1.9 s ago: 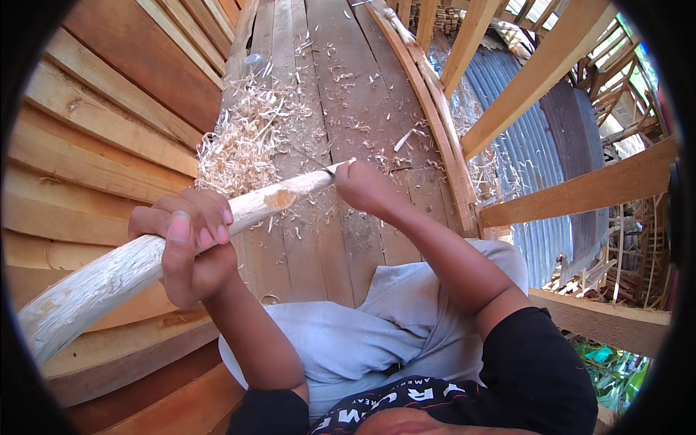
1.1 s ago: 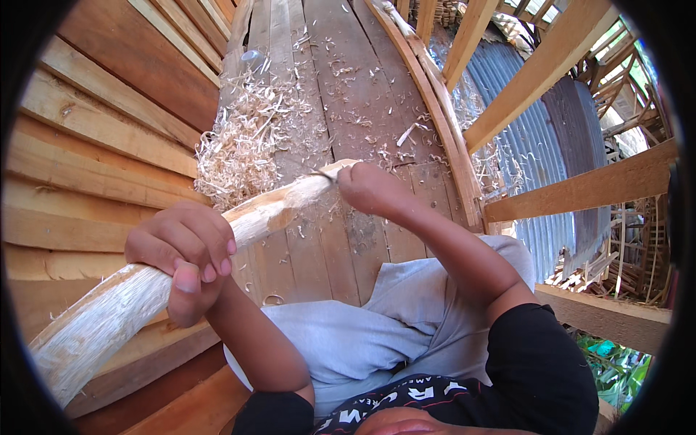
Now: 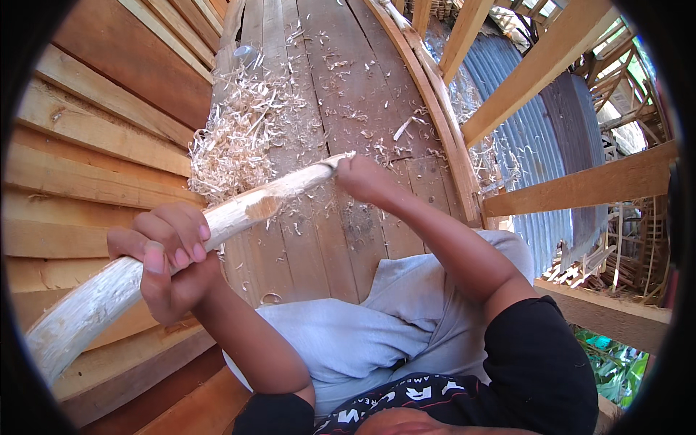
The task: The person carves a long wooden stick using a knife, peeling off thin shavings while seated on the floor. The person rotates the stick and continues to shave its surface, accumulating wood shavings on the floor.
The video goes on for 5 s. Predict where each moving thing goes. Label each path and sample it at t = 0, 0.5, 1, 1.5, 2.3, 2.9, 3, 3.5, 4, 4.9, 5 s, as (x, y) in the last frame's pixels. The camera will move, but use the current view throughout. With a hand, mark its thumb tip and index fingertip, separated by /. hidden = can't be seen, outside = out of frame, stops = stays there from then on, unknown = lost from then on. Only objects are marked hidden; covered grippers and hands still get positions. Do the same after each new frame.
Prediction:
carving knife: (332, 167) (347, 160) (330, 165) (347, 156) (360, 151) (345, 154) (345, 153) (340, 152) (346, 158) (349, 148) (352, 151)
left hand: (151, 255)/(149, 255) (160, 264)/(154, 259) (151, 243)/(152, 251) (137, 231)/(142, 242) (147, 246)/(147, 249) (162, 247)/(152, 245) (162, 246)/(153, 243) (162, 237)/(153, 238) (157, 225)/(151, 231) (152, 218)/(147, 221) (152, 216)/(146, 218)
right hand: (348, 163)/(350, 176) (355, 167)/(358, 173) (345, 161)/(351, 175) (348, 164)/(356, 173) (359, 143)/(372, 160) (359, 155)/(362, 173) (356, 154)/(364, 172) (346, 161)/(364, 177) (346, 153)/(361, 179) (352, 150)/(368, 169) (353, 149)/(368, 168)

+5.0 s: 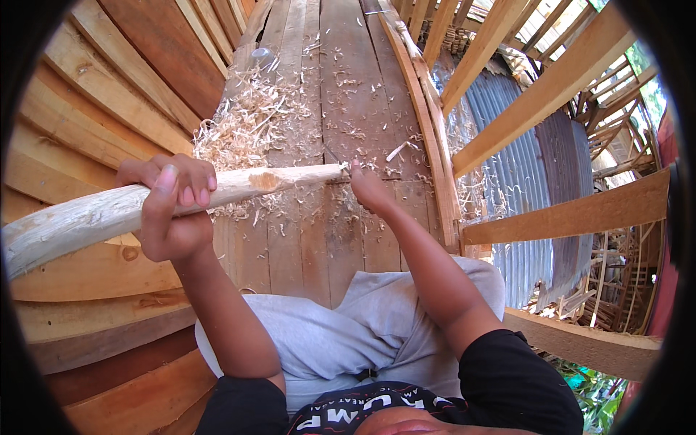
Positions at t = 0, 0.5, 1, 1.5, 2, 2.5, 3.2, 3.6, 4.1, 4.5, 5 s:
long peeled wooden stick: (222, 188) (227, 189) (221, 189) (216, 189) (218, 191) (211, 194) (210, 199) (210, 201) (224, 194) (248, 204) (217, 221)
carving knife: (346, 165) (341, 168) (347, 171) (337, 163) (337, 165) (342, 165) (337, 160) (344, 169) (365, 152) (400, 130) (372, 150)
right hand: (347, 163)/(358, 184) (342, 164)/(355, 193) (347, 162)/(364, 185) (344, 164)/(353, 183) (340, 165)/(353, 190) (345, 161)/(357, 182) (341, 160)/(358, 186) (344, 161)/(358, 183) (366, 146)/(376, 168) (398, 134)/(399, 158) (379, 148)/(393, 176)

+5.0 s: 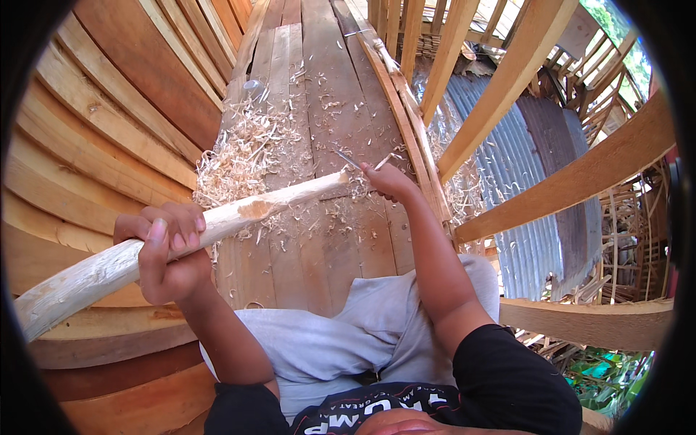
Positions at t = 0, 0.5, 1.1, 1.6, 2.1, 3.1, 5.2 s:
long peeled wooden stick: (213, 223) (201, 236) (158, 286) (148, 287) (146, 293) (149, 289) hidden
carving knife: (356, 164) (438, 126) (372, 195) (388, 191) stops
left hand: (155, 229)/(153, 237) (140, 240)/(136, 248) (101, 282)/(98, 289) (93, 294)/(91, 296) (89, 291)/(90, 294) (94, 284)/(94, 287) unknown
right hand: (364, 162)/(380, 186) (424, 140)/(426, 135) (372, 199)/(373, 193) (387, 168)/(385, 149) (360, 193)/(358, 190) (349, 187)/(346, 181) (335, 200)/(359, 182)

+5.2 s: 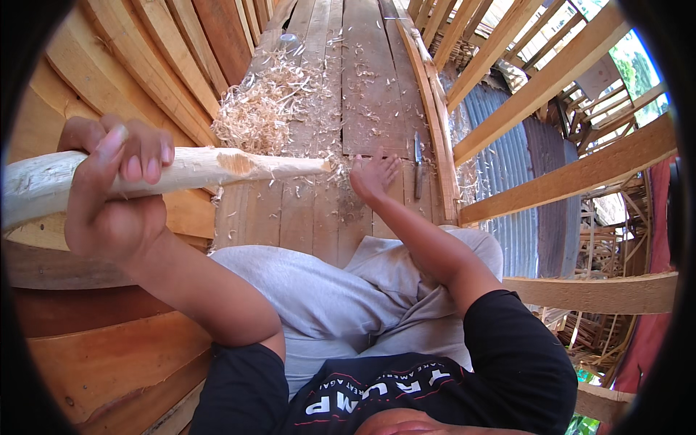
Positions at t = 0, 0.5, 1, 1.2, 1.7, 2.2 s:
right hand: (357, 159)/(381, 148) (352, 229)/(327, 207) (338, 214)/(317, 195) (328, 185)/(316, 161) (336, 159)/(325, 136) (352, 122)/(370, 108)

